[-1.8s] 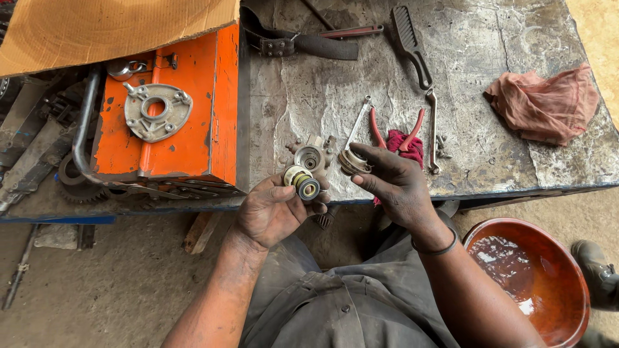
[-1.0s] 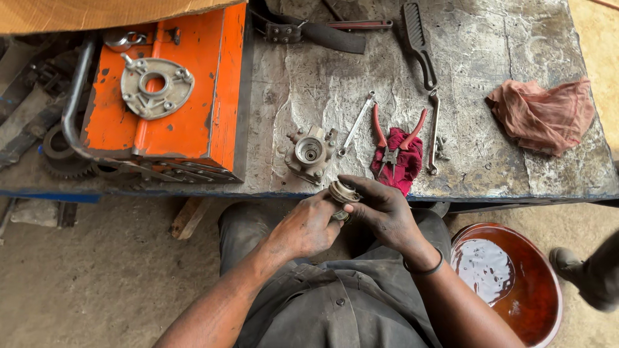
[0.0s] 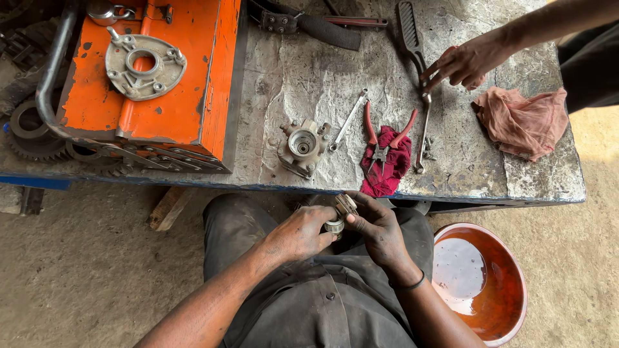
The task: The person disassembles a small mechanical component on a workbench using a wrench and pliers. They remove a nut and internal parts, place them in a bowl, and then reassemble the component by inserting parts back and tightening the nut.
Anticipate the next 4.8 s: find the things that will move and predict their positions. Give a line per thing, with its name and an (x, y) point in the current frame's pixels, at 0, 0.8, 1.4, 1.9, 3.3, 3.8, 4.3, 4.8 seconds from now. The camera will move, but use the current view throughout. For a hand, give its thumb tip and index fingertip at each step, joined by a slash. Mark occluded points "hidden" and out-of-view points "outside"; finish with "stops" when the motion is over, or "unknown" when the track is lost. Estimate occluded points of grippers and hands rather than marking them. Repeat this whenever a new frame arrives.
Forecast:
cast metal valve housing: (303, 147) (303, 147) (303, 147) (303, 147) (303, 147) (303, 147) (307, 149) (351, 220)
round metal piston cap: (345, 206) (344, 203) (351, 193) (405, 181) (551, 177) (562, 175) stops
cylindrical valve plunger with seals: (334, 225) (333, 215) (343, 205) (394, 191) (533, 179) (542, 177) stops
left hand: (336, 238)/(334, 224) (329, 226)/(323, 200) (335, 212)/(333, 199) (349, 201)/(353, 190) (321, 202)/(324, 197) (298, 166)/(289, 143) (314, 184)/(290, 118) (331, 246)/(300, 178)
right hand: (349, 217)/(346, 193) (347, 218)/(345, 194) (337, 230)/(351, 182) (371, 202)/(401, 173) (526, 172)/(580, 177) (457, 170)/(490, 159) (318, 188)/(342, 145) (379, 244)/(401, 197)

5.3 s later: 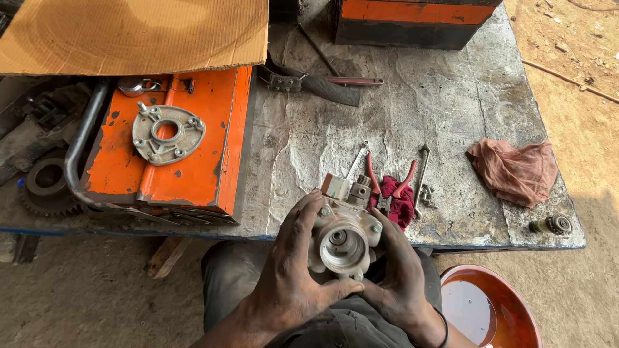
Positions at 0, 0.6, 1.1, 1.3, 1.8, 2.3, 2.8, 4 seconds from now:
cast metal valve housing: (343, 237) (355, 254) (379, 286) (411, 310) (345, 248) (338, 245) (342, 251) (335, 240)
left hand: (359, 289)/(315, 195) (370, 321)/(332, 230) outside/(342, 282) outside/(353, 291) (362, 306)/(318, 205) (359, 301)/(312, 202) (361, 305)/(319, 208) (342, 284)/(308, 203)
right hand: (346, 283)/(377, 211) (356, 312)/(395, 234) (388, 303)/(437, 268) (438, 322)/(486, 275) (347, 297)/(380, 218) (344, 297)/(365, 224) (347, 302)/(365, 225) (344, 286)/(353, 224)

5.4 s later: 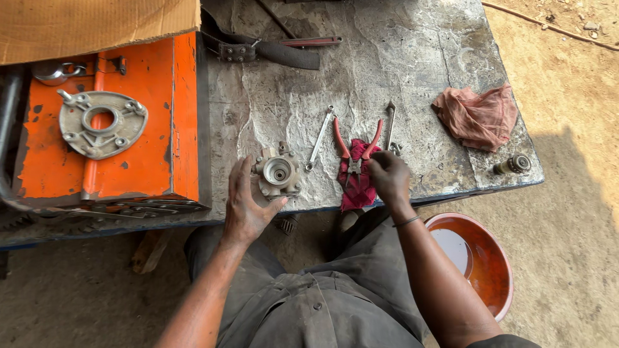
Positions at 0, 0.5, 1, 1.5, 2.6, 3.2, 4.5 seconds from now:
silver ring wrench: (320, 138) (320, 138) (320, 134) (337, 227) (351, 165) (350, 195) (339, 143)
left hand: (286, 200)/(250, 156) (299, 190)/(271, 151) (296, 194)/(268, 145) (299, 175)/(276, 141) (301, 175)/(288, 144) (305, 181)/(289, 144) (303, 175)/(286, 145)
right hand: (368, 159)/(369, 154) (372, 161)/(378, 157) (312, 144)/(307, 147) (312, 181)/(316, 191) (395, 128)/(380, 145) (361, 198)/(351, 189) (336, 128)/(328, 140)

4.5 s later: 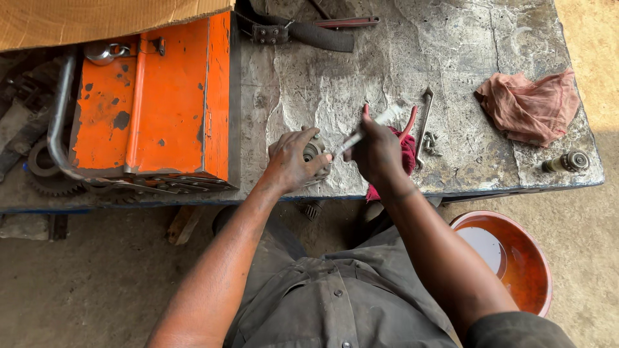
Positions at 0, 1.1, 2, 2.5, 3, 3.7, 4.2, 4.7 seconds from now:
silver ring wrench: (368, 129) (358, 129) (372, 175) (367, 137) (374, 164) (361, 141) (372, 198) (373, 195)
right hand: (366, 115)/(357, 127) (351, 120)/(345, 130) (365, 167)/(355, 167) (353, 128)/(344, 142) (366, 151)/(348, 156) (350, 139)/(343, 146) (349, 185)/(345, 171) (351, 188)/(342, 174)

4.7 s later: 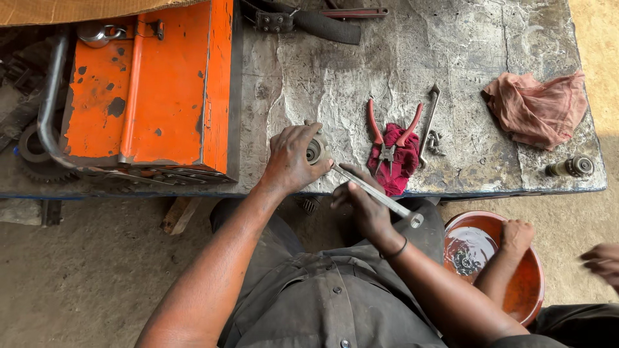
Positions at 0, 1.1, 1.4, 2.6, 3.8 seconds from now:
silver ring wrench: (374, 193) (365, 155) (358, 111) (364, 173) (363, 175)
left hand: (329, 162)/(317, 124) (321, 126)/(320, 132) (328, 130)/(326, 140) stops
right hand: (352, 185)/(343, 170) (347, 140)/(335, 134) (350, 100)/(340, 112) (360, 164)/(352, 152) (357, 174)/(355, 155)

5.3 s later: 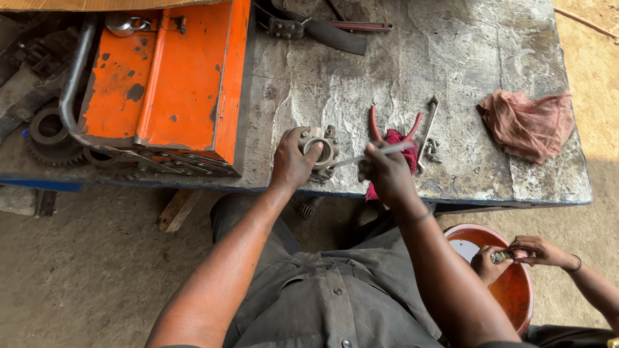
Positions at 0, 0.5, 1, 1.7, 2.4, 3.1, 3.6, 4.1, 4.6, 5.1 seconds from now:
cast metal valve housing: (317, 153) (317, 154) (319, 158) (319, 160) (322, 166) (319, 168) (320, 158) (317, 155) stops
silver ring wrench: (372, 155) (394, 130) (379, 159) (327, 193) (355, 200) (342, 197) (354, 199) (366, 179) (355, 153) (361, 142)
left hand: (319, 145)/(304, 130) (322, 150)/(335, 123) (328, 174)/(336, 134) (339, 147)/(327, 144) (340, 146)/(329, 146) (337, 147)/(328, 144) (326, 128)/(326, 129) (307, 126)/(308, 123) (312, 119)/(311, 128) (312, 123)/(315, 124)
right hand: (369, 143)/(367, 153) (393, 122)/(384, 124) (392, 162)/(374, 143) (328, 181)/(321, 179) (344, 183)/(349, 190) (333, 168)/(333, 160) (338, 172)/(340, 180) (346, 164)/(349, 166) (337, 141)/(337, 140) (348, 141)/(336, 137)

